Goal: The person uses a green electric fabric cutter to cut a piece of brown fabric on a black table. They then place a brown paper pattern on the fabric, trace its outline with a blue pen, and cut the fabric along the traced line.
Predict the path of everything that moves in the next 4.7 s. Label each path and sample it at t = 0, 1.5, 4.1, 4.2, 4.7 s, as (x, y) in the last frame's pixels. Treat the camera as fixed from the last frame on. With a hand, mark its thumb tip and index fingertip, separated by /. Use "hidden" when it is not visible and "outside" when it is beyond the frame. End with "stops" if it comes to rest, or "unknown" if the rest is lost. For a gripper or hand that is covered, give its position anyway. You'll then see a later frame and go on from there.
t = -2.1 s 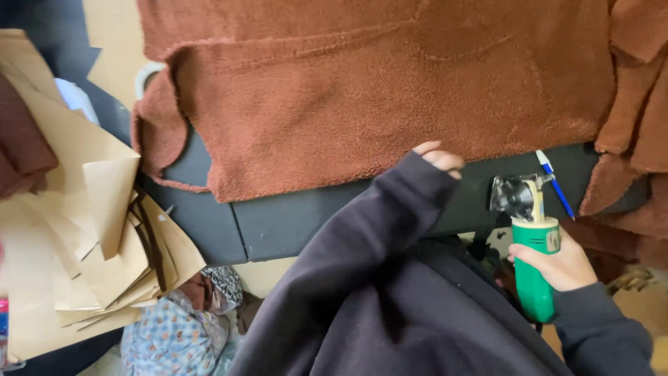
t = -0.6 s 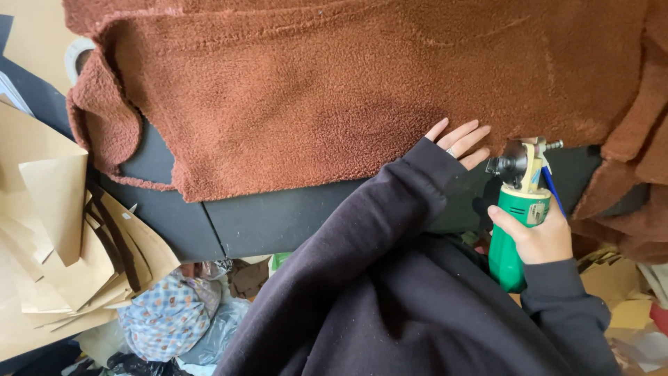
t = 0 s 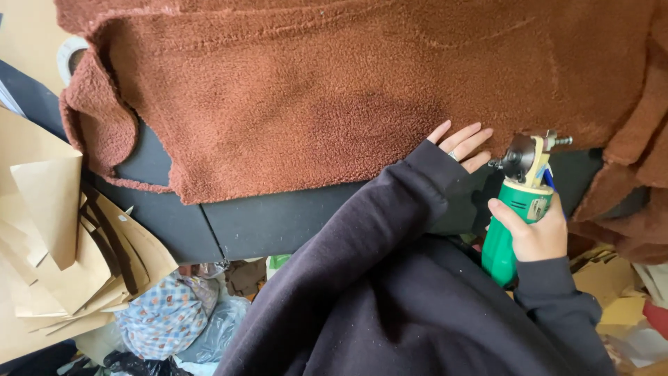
green electric fabric cutter: (521, 207) (582, 163) outside outside (558, 22)
left hand: (470, 184)/(486, 154) (475, 178)/(492, 152) (503, 142)/(514, 132) (491, 125)/(500, 115) (428, 76)/(438, 41)
right hand: (493, 204)/(519, 186) (563, 155)/(569, 146) outside outside (549, 60)/(552, 11)

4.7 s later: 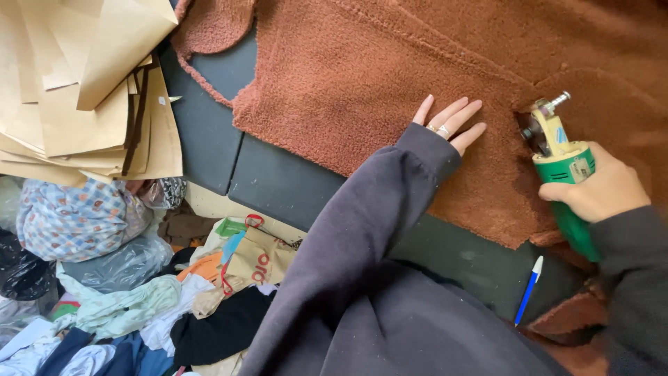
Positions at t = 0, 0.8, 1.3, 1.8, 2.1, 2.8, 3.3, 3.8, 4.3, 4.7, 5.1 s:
green electric fabric cutter: (565, 170) (619, 111) (594, 81) (544, 56) (506, 51) (445, 26) (434, 13) (494, 45) (468, 34) (507, 43) (454, 24)
left hand: (458, 146)/(483, 125) (466, 151)/(493, 128) (467, 150)/(496, 125) (466, 146)/(493, 125) (397, 109)/(415, 90) (353, 88)/(349, 53) (336, 41)/outside (335, 45)/outside (339, 48)/outside (356, 58)/(286, 1) (350, 81)/(325, 37)
right hand: (545, 193)/(564, 161) (598, 159)/(610, 120) (592, 121)/(593, 83) (546, 95)/(543, 50) (514, 89)/(511, 39) (452, 66)/(453, 16) (443, 56)/(440, 10) (498, 84)/(495, 45) (474, 76)/(472, 36) (515, 89)/(504, 49) (465, 63)/(456, 21)

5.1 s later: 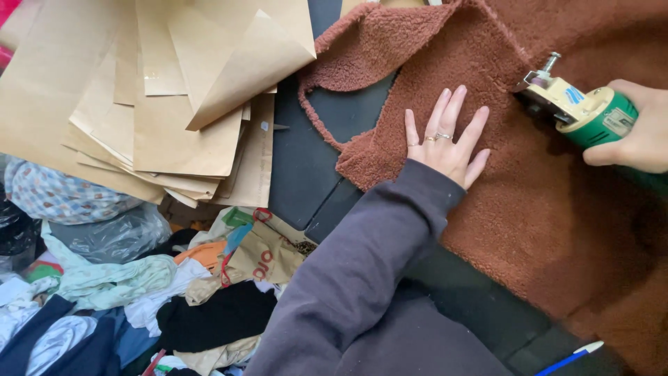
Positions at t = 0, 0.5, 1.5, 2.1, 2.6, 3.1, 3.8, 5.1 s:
green electric fabric cutter: (592, 115) (568, 96) (610, 137) (600, 355) (522, 374) (366, 308) (366, 300) (387, 264)
brown fleece garment panel: (506, 188) (506, 188) (506, 188) (506, 188) (508, 221) (474, 217) stops
left hand: (488, 154)/(485, 108) (491, 160)/(491, 115) (437, 106)/(456, 60) (482, 311)/(488, 275) (479, 197)/(495, 171) (359, 241)/(363, 231) (356, 232)/(365, 233) (355, 232)/(364, 235)
right hand: (590, 157)/(595, 112) (566, 139)/(573, 90) (596, 181)/(626, 136) (611, 337)/(606, 325) outside/(489, 368) (344, 305)/(378, 302) (345, 290)/(376, 292) (365, 254)/(397, 254)

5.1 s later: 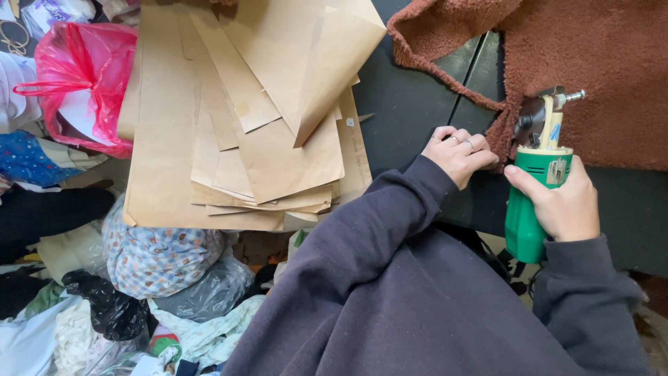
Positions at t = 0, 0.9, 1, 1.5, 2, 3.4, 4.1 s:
green electric fabric cutter: (540, 172) (552, 123) (553, 121) (554, 117) (564, 85) (569, 81) outside
left hand: (480, 164)/(492, 161) (482, 161)/(491, 158) (484, 160)/(489, 159) (487, 159)/(489, 157) (489, 159)/(490, 156) outside outside
right hand: (512, 171)/(541, 161) (523, 125)/(547, 118) (524, 121)/(548, 114) (526, 116)/(554, 109) (534, 83)/(562, 77) (546, 94)/(556, 68) outside

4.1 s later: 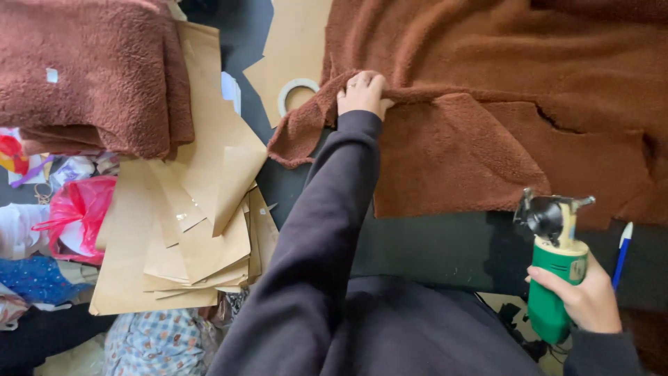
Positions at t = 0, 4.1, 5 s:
blue pen with white cap: (621, 257) (548, 248) (456, 308)
roll of masking tape: (301, 100) (287, 134) (395, 320)
large brown fleece sheet with trailing strip: (501, 47) (413, 88) (413, 88)
left hand: (389, 103)/(383, 85) (311, 150)/(299, 149) (399, 316)/(402, 326)
right hand: (534, 272)/(544, 250) (538, 264)/(539, 259) (419, 288)/(429, 311)

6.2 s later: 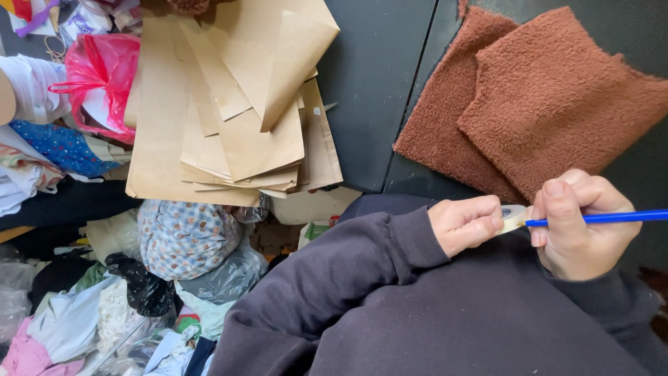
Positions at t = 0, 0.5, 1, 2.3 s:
blue pen with white cap: (605, 218) (604, 221) (625, 214) (551, 156)
roll of masking tape: (505, 219) (504, 221) (501, 205) (348, 89)
left hand: (498, 223)/(492, 234) (498, 225)/(489, 235) (496, 217)/(484, 221) (374, 109)/(379, 82)
right hand: (554, 186)/(557, 218) (551, 190)/(555, 219) (580, 179)/(569, 188) (566, 134)/(572, 140)

